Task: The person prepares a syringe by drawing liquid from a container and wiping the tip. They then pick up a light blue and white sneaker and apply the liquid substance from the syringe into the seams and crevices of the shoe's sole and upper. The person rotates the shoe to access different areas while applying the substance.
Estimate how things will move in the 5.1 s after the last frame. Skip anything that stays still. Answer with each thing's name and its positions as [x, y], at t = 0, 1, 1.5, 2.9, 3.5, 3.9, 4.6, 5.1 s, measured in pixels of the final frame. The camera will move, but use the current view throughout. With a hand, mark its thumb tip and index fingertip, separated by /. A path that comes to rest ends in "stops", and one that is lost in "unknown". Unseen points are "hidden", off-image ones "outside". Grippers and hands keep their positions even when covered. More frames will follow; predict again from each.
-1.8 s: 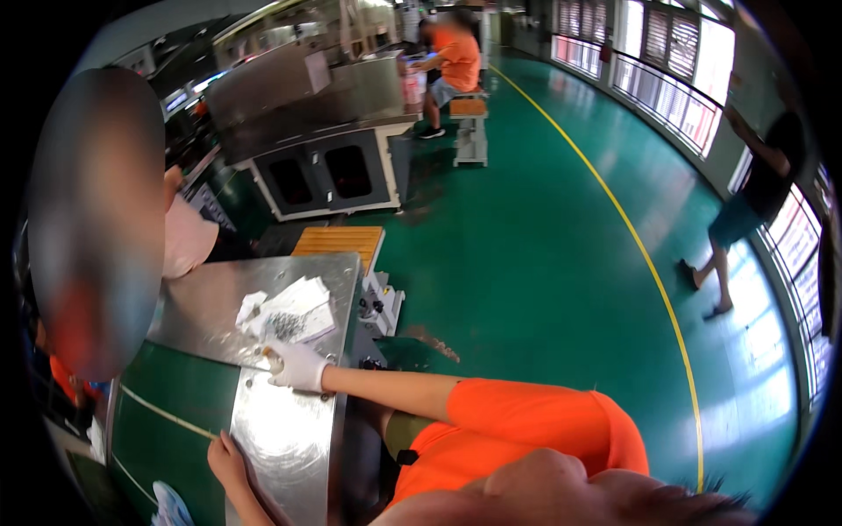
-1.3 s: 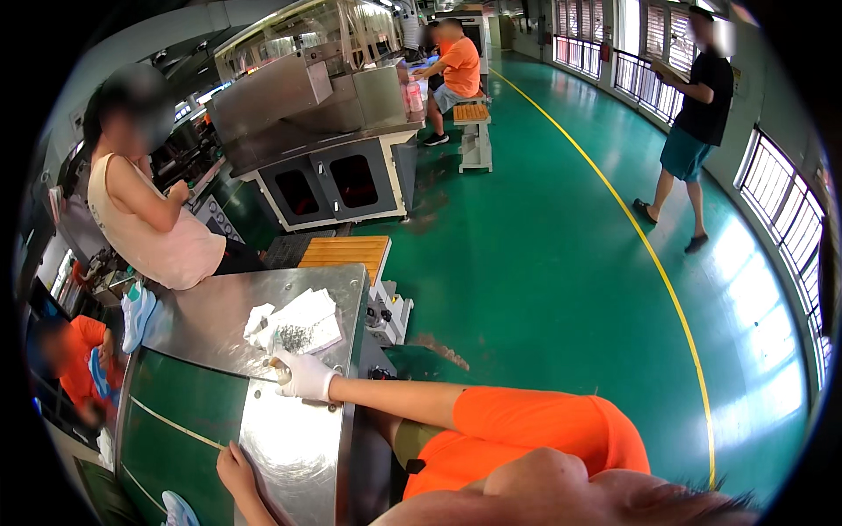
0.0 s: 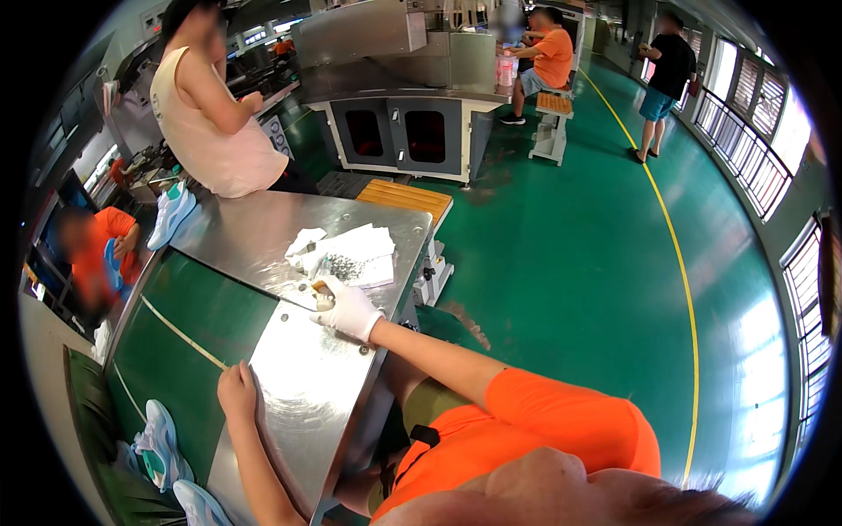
clear syringe with tan-wrapped grip: [320, 281] [329, 282] [330, 280] [323, 275] [327, 277] [333, 270] [326, 274] [320, 282]
left hand: [242, 364]/[242, 379] [309, 413]/[283, 389] [304, 415]/[279, 392] [308, 412]/[282, 389] [306, 411]/[281, 388] [311, 400]/[284, 377] [308, 407]/[282, 385] outside/[176, 517]
right hand: [312, 318]/[316, 285] [320, 312]/[323, 287] [318, 311]/[328, 288] [320, 309]/[318, 279] [317, 304]/[323, 280] [330, 291]/[328, 270] [325, 305]/[323, 281] [320, 312]/[319, 286]

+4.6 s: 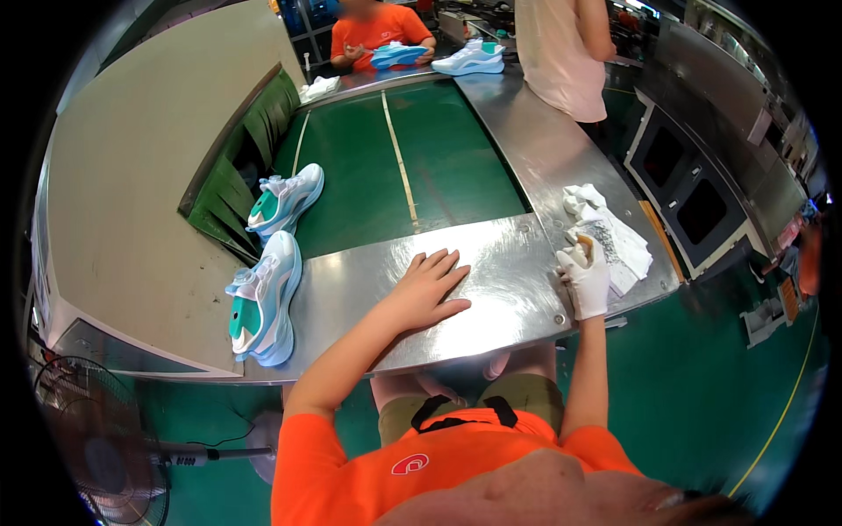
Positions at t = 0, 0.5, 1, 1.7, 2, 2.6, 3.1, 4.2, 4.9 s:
clear syringe with tan-wrapped grip: [583, 237] [575, 237] [578, 243] [574, 246] [594, 249] [582, 250] [585, 254] [529, 297] [600, 253]
light blue and white sneaker: [267, 299] [267, 299] [267, 299] [448, 173] [574, 139] [576, 144] [553, 121] [556, 130] [556, 130]
green syringe needle tip: hidden hidden hidden hidden [611, 234] [593, 231] [594, 239] [507, 258] hidden
left hand: [465, 305]/[465, 268] [250, 285]/[250, 258] [229, 281]/[224, 266] [437, 158]/[422, 149] [566, 113]/[544, 109] [560, 135]/[581, 137] [571, 110]/[564, 93] [515, 253]/[539, 265] [539, 218]/[534, 241]
right hand: [560, 256]/[575, 238] [553, 257]/[569, 238] [553, 260]/[569, 241] [549, 261]/[569, 243] [555, 263]/[578, 245] [546, 276]/[571, 251] [548, 277]/[573, 255] [558, 304]/[538, 307] [588, 258]/[585, 253]

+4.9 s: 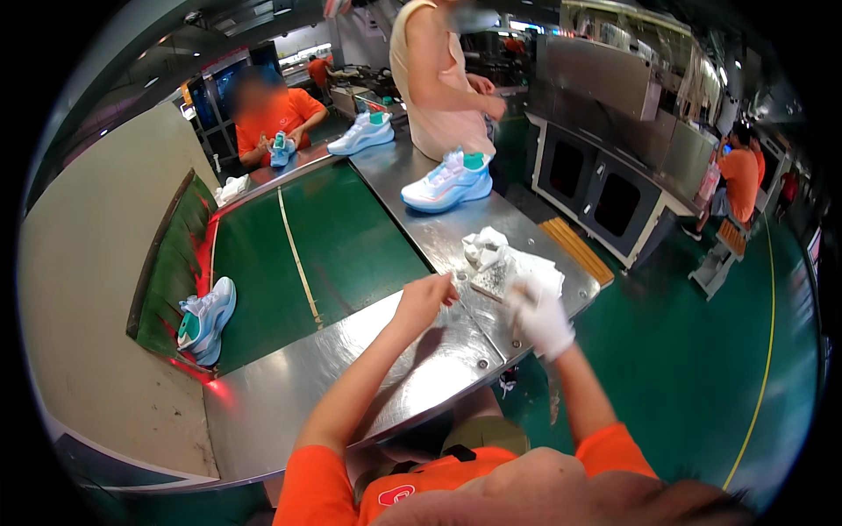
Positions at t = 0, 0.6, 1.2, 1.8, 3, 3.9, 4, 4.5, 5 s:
clear syringe with tan-wrapped grip: [517, 289] [526, 178] [534, 162] [517, 261] outside outside outside outside [549, 521]
translucent white plastic bottle: hidden hidden hidden hidden hidden hidden hidden [335, 450] [336, 507]
left hand: [449, 275]/[452, 297] [499, 309]/[477, 312] [497, 307]/[480, 307] [401, 413]/[404, 388] [370, 468]/[385, 454] [327, 427]/[321, 421] [326, 420]/[318, 414] [336, 450]/[314, 446] [325, 521]/[315, 491]
right hand: [506, 298]/[503, 294] [514, 191]/[509, 178] [518, 174]/[525, 163] [508, 274]/[512, 262] outside outside outside outside outside

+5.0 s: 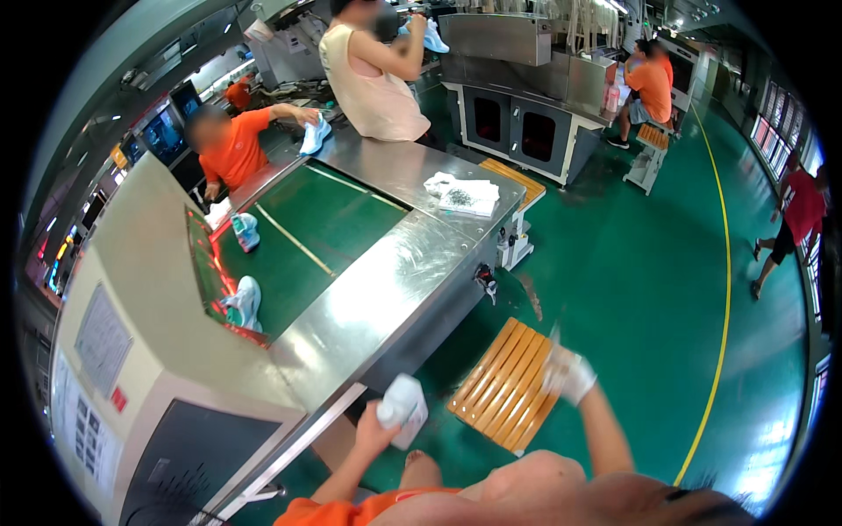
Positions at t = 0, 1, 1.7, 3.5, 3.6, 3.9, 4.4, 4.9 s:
clear syringe with tan-wrapped grip: [554, 342] [350, 241] hidden [348, 197] [347, 197] [346, 197] [364, 203] [499, 394]
translucent white plastic bottle: [403, 409] [381, 269] [378, 282] [288, 112] [288, 114] [281, 117] [293, 118] [444, 296]
left hand: [399, 426]/[381, 404] [365, 284]/[348, 250] [370, 285]/[354, 253] [207, 138]/[226, 116] [206, 138]/[226, 116] [204, 141]/[217, 117] [214, 137]/[233, 116] [406, 317]/[390, 290]
right hand: [560, 348]/[551, 352] [347, 240]/[374, 232] [330, 262]/[345, 245] [362, 224]/[382, 196] [361, 224]/[381, 201] [359, 224]/[393, 226] [378, 230]/[420, 237] [500, 423]/[510, 385]

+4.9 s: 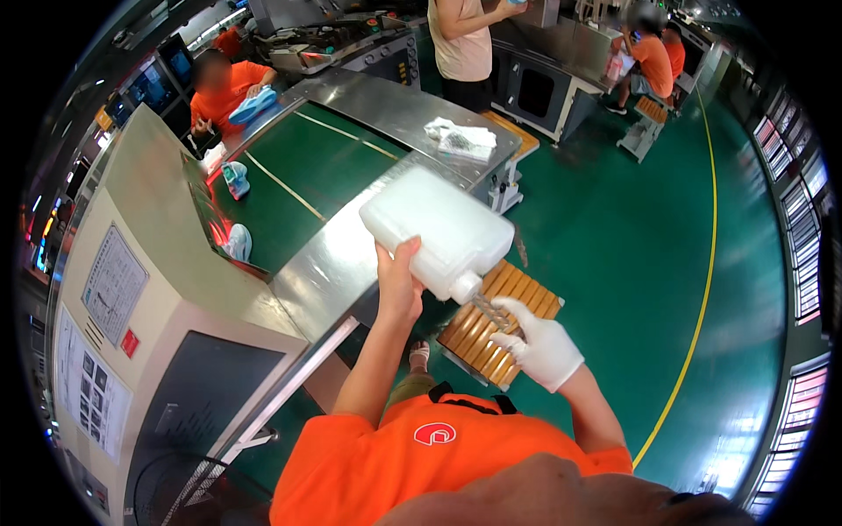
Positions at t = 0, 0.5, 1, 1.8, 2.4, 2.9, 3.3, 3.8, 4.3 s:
clear syringe with tan-wrapped grip: [491, 312] [524, 361] [499, 317] [497, 326] [459, 322] [396, 256] [370, 201] [387, 195] [422, 192]
translucent white plastic bottle: [437, 229] [421, 352] [370, 373] [360, 336] [360, 336] hidden hidden hidden hidden
left hand: [409, 243]/[390, 221] [391, 353]/[408, 347] [354, 376]/[368, 370] [369, 371]/[372, 376] [373, 414]/[372, 419] [381, 364]/[382, 368] [385, 305]/[386, 309] [398, 299]/[399, 301] [438, 353]/[436, 354]
right hand: [492, 337]/[499, 305] [526, 372]/[520, 373] [509, 326]/[497, 324] [505, 334]/[491, 337] [467, 324]/[453, 328] [406, 263]/[395, 268] [381, 204]/[371, 212] [399, 196]/[389, 205] [435, 196]/[425, 205]

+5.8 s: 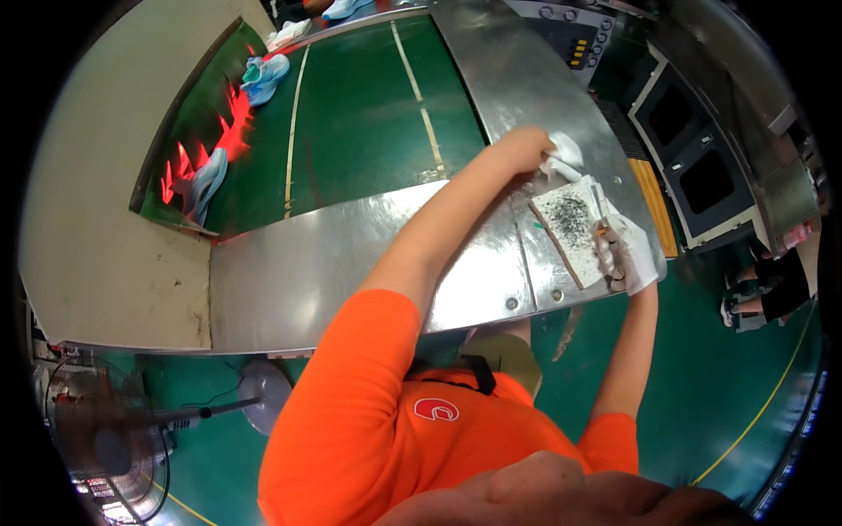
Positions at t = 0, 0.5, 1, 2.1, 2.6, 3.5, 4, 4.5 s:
clear syringe with tan-wrapped grip: [601, 210] [591, 197] [525, 209] [525, 246] [476, 253] [559, 243] [597, 267] [580, 263]
crumpled white tissue: [563, 154] [448, 213] [461, 218] [463, 252] [409, 220] [533, 152] [562, 172] [562, 172]
left hand: [536, 154]/[545, 147] [430, 243]/[439, 227] [440, 244]/[449, 233] [442, 251]/[447, 233] [398, 218]/[411, 210] [540, 146]/[526, 151] [542, 199]/[543, 185] [529, 229]/[520, 223]
right hand: [607, 218]/[599, 224] [593, 218]/[588, 223] [531, 221]/[519, 228] [532, 263]/[520, 267] [484, 266]/[480, 271] [565, 258]/[550, 264] [602, 282]/[587, 283] [566, 288]/[567, 285]

